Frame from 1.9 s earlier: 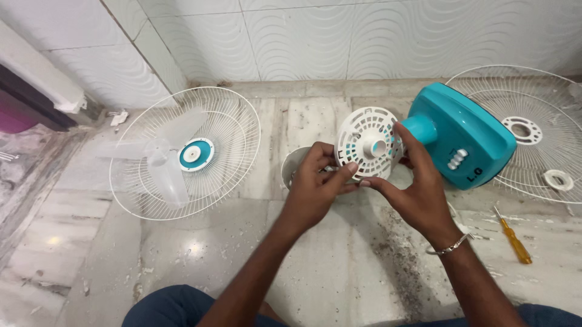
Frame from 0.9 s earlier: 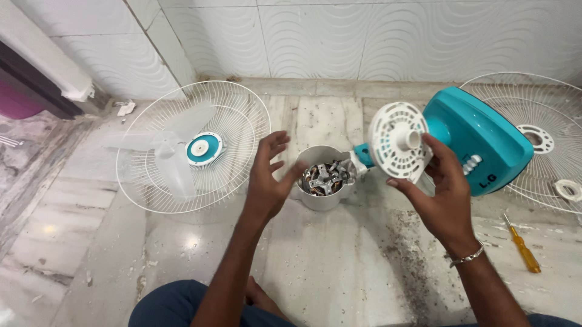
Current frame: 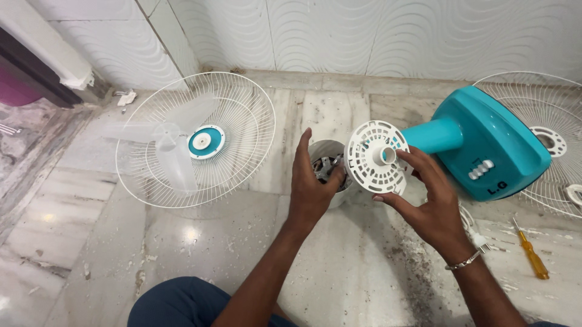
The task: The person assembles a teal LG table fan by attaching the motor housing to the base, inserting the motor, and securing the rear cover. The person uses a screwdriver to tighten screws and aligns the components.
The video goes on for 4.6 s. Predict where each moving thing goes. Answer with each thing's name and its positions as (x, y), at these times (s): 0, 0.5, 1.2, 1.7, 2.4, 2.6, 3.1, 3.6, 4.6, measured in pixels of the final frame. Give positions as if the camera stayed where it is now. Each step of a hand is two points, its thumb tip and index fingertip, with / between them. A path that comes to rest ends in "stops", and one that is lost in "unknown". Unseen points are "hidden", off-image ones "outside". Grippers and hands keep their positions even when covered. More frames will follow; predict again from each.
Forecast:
white round vented motor cover: (377, 158) (387, 151) (401, 159) (384, 201) (395, 199) stops
white cylindrical housing with fan motor: (328, 173) (326, 169) (323, 175) (317, 174) (318, 172) (322, 169) (321, 167) (315, 166) (323, 164)
left hand: (341, 167)/(307, 129) (342, 166)/(330, 160) (291, 184)/(292, 174) (295, 180)/(298, 175) (299, 182)/(299, 177) (297, 183)/(297, 178) (292, 185)/(294, 178) (296, 188)/(296, 176) (330, 207)/(312, 157)
right hand: (378, 201)/(398, 151) (386, 191)/(408, 146) (398, 190)/(419, 164) (384, 231)/(402, 208) (329, 209)/(330, 182) (329, 209)/(346, 163) (337, 195)/(336, 178) (343, 183)/(332, 174) (352, 175)/(340, 169)

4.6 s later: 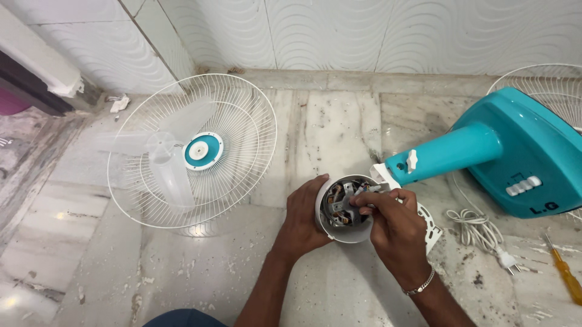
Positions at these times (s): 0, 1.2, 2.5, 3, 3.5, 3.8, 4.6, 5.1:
white cylindrical housing with fan motor: (346, 208) (346, 209) (346, 194) (343, 196) (344, 193) (344, 189) (344, 192) (342, 194)
teal LG fan base with neck: (514, 152) (514, 152) (514, 152) (514, 152) (514, 152) (514, 152) (528, 153) (530, 148)
left hand: (346, 234)/(325, 178) (346, 233)/(330, 185) (358, 192)/(332, 177) stops
right hand: (375, 205)/(361, 199) (374, 202)/(361, 196) (358, 191)/(358, 174) (386, 187)/(386, 170) (412, 194)/(415, 189) (412, 166)/(386, 172) (418, 163)/(398, 165) (404, 164)/(396, 163)

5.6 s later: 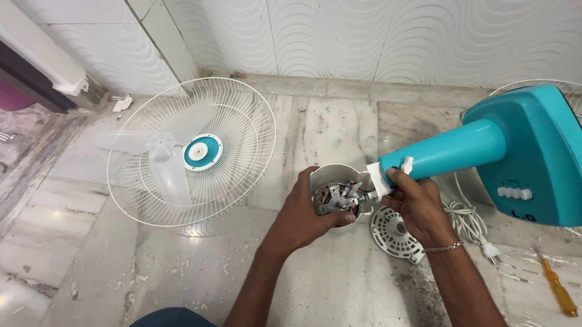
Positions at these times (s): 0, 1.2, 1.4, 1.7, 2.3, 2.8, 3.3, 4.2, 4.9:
white round vented motor cover: (396, 233) (396, 233) (396, 233) (396, 233) (396, 233) (414, 232) (372, 188) (341, 192) (337, 194)
white cylindrical housing with fan motor: (338, 194) (342, 191) (342, 191) (338, 189) (337, 196) (338, 199) (337, 197) (333, 212) (331, 216)
teal LG fan base with neck: (517, 153) (508, 160) (507, 159) (507, 161) (508, 174) stops
left hand: (355, 223)/(315, 167) (364, 208)/(317, 161) (364, 200)/(318, 164) (356, 191)/(317, 162) (352, 183)/(317, 164) (355, 186)/(319, 168) (353, 190)/(317, 164) (323, 203)/(312, 157) (334, 230)/(310, 162)
right hand: (393, 171)/(388, 169) (391, 167)/(385, 173) (390, 165)/(383, 172) (393, 167)/(386, 169) (404, 200)/(412, 194) (397, 262)/(417, 204) (366, 230)/(403, 147) (352, 230)/(344, 153) (359, 227)/(323, 155)

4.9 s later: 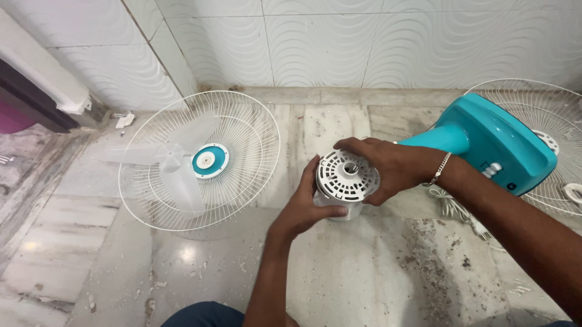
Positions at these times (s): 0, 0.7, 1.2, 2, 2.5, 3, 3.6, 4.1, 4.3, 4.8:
white round vented motor cover: (348, 175) (347, 174) (343, 175) (340, 174) (340, 173) (340, 175) (336, 172) stops
left hand: (346, 211)/(317, 156) (358, 213)/(337, 162) (358, 217)/(338, 161) (325, 174)/(323, 160) (323, 174)/(323, 160) (324, 176)/(327, 165) (325, 174)/(327, 165) (329, 175)/(327, 160) (327, 176)/(324, 158) (315, 168)/(320, 157)
right hand: (368, 204)/(332, 145) (368, 204)/(330, 148) (366, 205)/(326, 156) (356, 204)/(326, 155) (352, 207)/(326, 155) (348, 206)/(331, 149) (352, 202)/(323, 155) stops

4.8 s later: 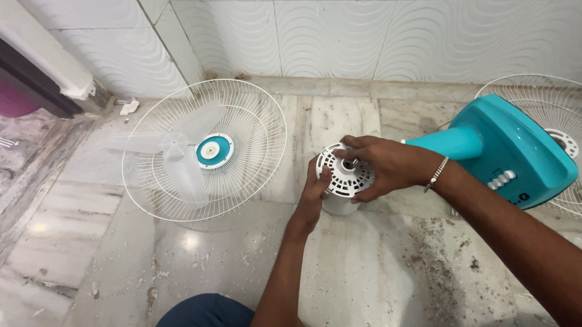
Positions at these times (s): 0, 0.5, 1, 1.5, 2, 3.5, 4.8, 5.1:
right hand: (359, 201)/(332, 150) (360, 204)/(333, 151) (360, 202)/(335, 151) (357, 201)/(339, 150) (359, 202)/(336, 151) (358, 201)/(338, 157) (375, 196)/(369, 150) (371, 164)/(367, 155)

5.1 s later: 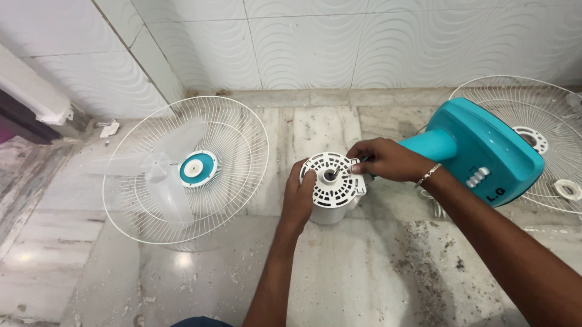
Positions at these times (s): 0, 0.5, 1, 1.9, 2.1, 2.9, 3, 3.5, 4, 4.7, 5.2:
left hand: (312, 173)/(315, 161) (311, 173)/(314, 160) (309, 172)/(313, 160) (314, 161)/(314, 164) (313, 161)/(313, 164) (316, 163)/(315, 163) (316, 163)/(315, 164) (316, 165)/(318, 162) (314, 164)/(314, 165) (301, 163)/(317, 164) (307, 170)/(315, 175)
right hand: (352, 172)/(348, 163) (352, 171)/(351, 158) (349, 166)/(352, 159) (359, 167)/(348, 164) (359, 164)/(352, 165) (360, 173)/(351, 166) (358, 174)/(352, 167) (360, 171)/(356, 165) (358, 175)/(349, 159) (359, 208)/(341, 164) (361, 208)/(346, 168)

